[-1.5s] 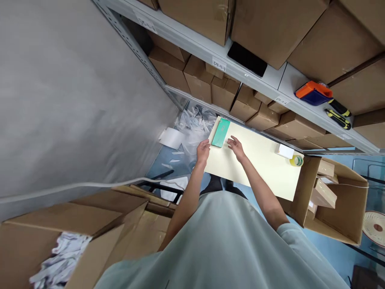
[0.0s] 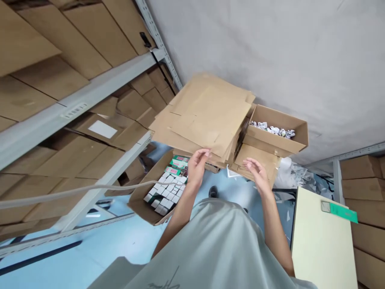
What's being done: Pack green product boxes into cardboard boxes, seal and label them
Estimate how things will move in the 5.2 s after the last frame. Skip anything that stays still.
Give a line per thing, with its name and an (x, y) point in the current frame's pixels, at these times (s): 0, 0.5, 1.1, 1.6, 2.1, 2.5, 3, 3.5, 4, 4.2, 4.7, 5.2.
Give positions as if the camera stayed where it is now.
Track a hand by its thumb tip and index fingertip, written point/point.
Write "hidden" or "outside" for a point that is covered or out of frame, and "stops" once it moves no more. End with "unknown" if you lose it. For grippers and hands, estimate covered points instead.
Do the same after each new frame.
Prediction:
small brown cardboard box: (209, 117) (210, 122) (261, 120) (331, 222) (332, 260) (343, 264) (342, 257) (351, 276) (345, 270) (347, 273) (349, 271) (344, 268)
left hand: (209, 153)/(208, 152) (186, 135)/(186, 136) (221, 143)/(221, 142) (319, 201)/(311, 195) (328, 220)/(330, 219) (358, 239)/(352, 235) (344, 232)/(346, 232) (357, 253)/(360, 250) (346, 243)/(349, 244) (351, 251)/(351, 249) (353, 254)/(364, 248) (356, 255)/(353, 246)
right hand: (248, 164)/(246, 160) (222, 140)/(226, 140) (272, 165)/(284, 162) outside outside outside outside outside outside outside outside outside

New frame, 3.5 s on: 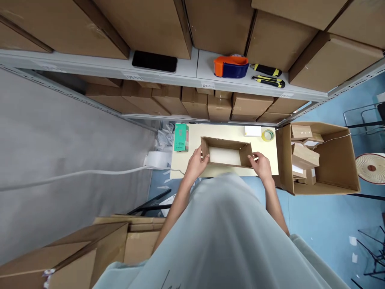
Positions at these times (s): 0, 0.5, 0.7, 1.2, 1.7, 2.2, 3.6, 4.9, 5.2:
small brown cardboard box: (226, 153) (230, 153) (231, 153) (227, 153) (226, 151) (221, 151) (236, 152) (225, 155) (223, 156)
left hand: (207, 156)/(206, 146) (203, 163)/(204, 154) (208, 163)/(207, 154) (209, 160)/(202, 145) (211, 148)/(206, 144) (205, 142)/(205, 141) (216, 150)/(213, 150) stops
right hand: (249, 155)/(250, 156) (247, 139)/(245, 138) (245, 137)/(246, 135) (242, 150)/(242, 147) (239, 151)/(242, 146) (235, 154)/(235, 147) (243, 154)/(242, 146) (245, 150)/(245, 144) (244, 151)/(245, 144)

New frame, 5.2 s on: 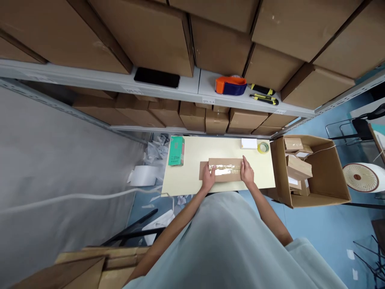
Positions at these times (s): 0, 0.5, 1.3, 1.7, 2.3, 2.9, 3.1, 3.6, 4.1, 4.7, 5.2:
orange and blue tape dispenser: (231, 86) (231, 86) (227, 95) (230, 153) (232, 169) (229, 177) (228, 182) (239, 186) (229, 170) stops
left hand: (214, 165)/(212, 162) (215, 163)/(207, 159) (219, 106)/(206, 92) (211, 156)/(213, 151) (212, 170)/(216, 164) (208, 178)/(212, 177) (207, 181)/(209, 182) (207, 182)/(206, 184) (207, 171)/(203, 173) (211, 170)/(209, 171) (208, 170)/(204, 166)
right hand: (242, 163)/(243, 157) (237, 126)/(239, 116) (226, 105)/(231, 100) (232, 160)/(234, 158) (234, 175)/(234, 172) (231, 183)/(233, 180) (229, 194)/(235, 190) (241, 193)/(246, 190) (229, 175)/(238, 171) (225, 174)/(234, 171) (223, 174)/(232, 171)

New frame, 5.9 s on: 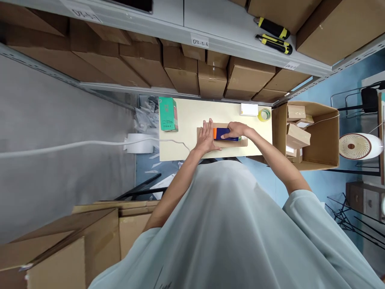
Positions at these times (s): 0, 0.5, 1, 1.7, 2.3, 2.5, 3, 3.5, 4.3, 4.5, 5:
small brown cardboard box: (225, 136) (235, 134) (236, 132) (232, 133) (234, 134) (239, 130) (228, 134) (228, 134) (230, 134) (231, 134) (226, 134)
orange and blue tape dispenser: (226, 134) (227, 134) (257, 131) (261, 134) (262, 132) (262, 123) (231, 19) (228, 25) stops
left hand: (224, 151)/(212, 120) (223, 150)/(211, 121) (221, 148)/(208, 123) (225, 147)/(207, 123) (229, 145)/(214, 123) (243, 140)/(229, 111) (238, 59)/outside (232, 95)/(212, 61) (246, 153)/(245, 136) (243, 142)/(237, 128) (229, 133)/(206, 122)
right hand: (220, 141)/(230, 137) (224, 139)/(228, 135) (255, 136)/(261, 135) (261, 139)/(263, 136) (262, 136)/(264, 136) (262, 127)/(266, 127) (230, 32)/(236, 25) (242, 60)/(242, 46) (246, 132)/(242, 131) (246, 130)/(244, 128) (240, 127)/(238, 124)

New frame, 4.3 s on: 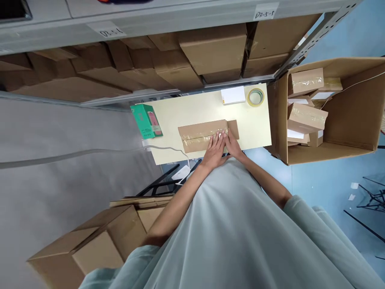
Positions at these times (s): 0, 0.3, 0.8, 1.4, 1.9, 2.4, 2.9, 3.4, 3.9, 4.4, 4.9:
small brown cardboard box: (206, 136) (206, 136) (202, 135) (199, 136) (199, 137) (192, 128) (204, 127) (202, 128) (196, 139) (201, 139) (206, 135)
left hand: (229, 155)/(227, 134) (220, 145)/(212, 127) (206, 134)/(178, 125) (184, 133)/(177, 124) (184, 134)/(182, 126) (172, 138)/(169, 131) (187, 145)/(185, 136) (189, 151)/(188, 146) (171, 149)/(161, 137) (175, 141)/(181, 145) (198, 153)/(183, 134)
right hand: (224, 131)/(226, 126) (225, 128)/(228, 122) (215, 126)/(218, 119) (204, 135)/(228, 121) (220, 129)/(225, 124) (221, 138)/(226, 131) (231, 141)/(229, 132) (231, 145)/(229, 141) (232, 143)/(230, 139) (226, 135)/(227, 126) (226, 119)/(224, 116)

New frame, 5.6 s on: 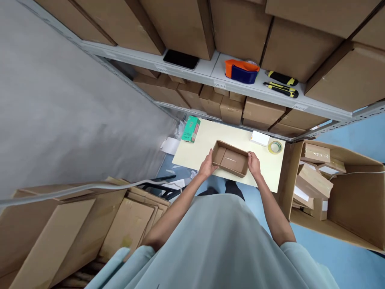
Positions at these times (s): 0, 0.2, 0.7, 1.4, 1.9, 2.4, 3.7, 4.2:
small brown cardboard box: (230, 159) (225, 164) (157, 211) (122, 235) (118, 243) stops
crumpled white paper wad: hidden hidden hidden hidden hidden hidden (60, 241) outside
crumpled white paper wad: hidden hidden hidden hidden hidden hidden (61, 230) outside
left hand: (218, 167)/(212, 150) (212, 175)/(202, 156) (149, 244)/(113, 246) (118, 263)/(82, 286) (109, 269)/outside outside (77, 232)/(76, 230) outside
right hand: (249, 153)/(245, 154) (243, 158)/(240, 157) (135, 210)/(149, 197) (69, 233)/(90, 219) (70, 228)/(85, 215) outside (69, 230)/(69, 231) outside

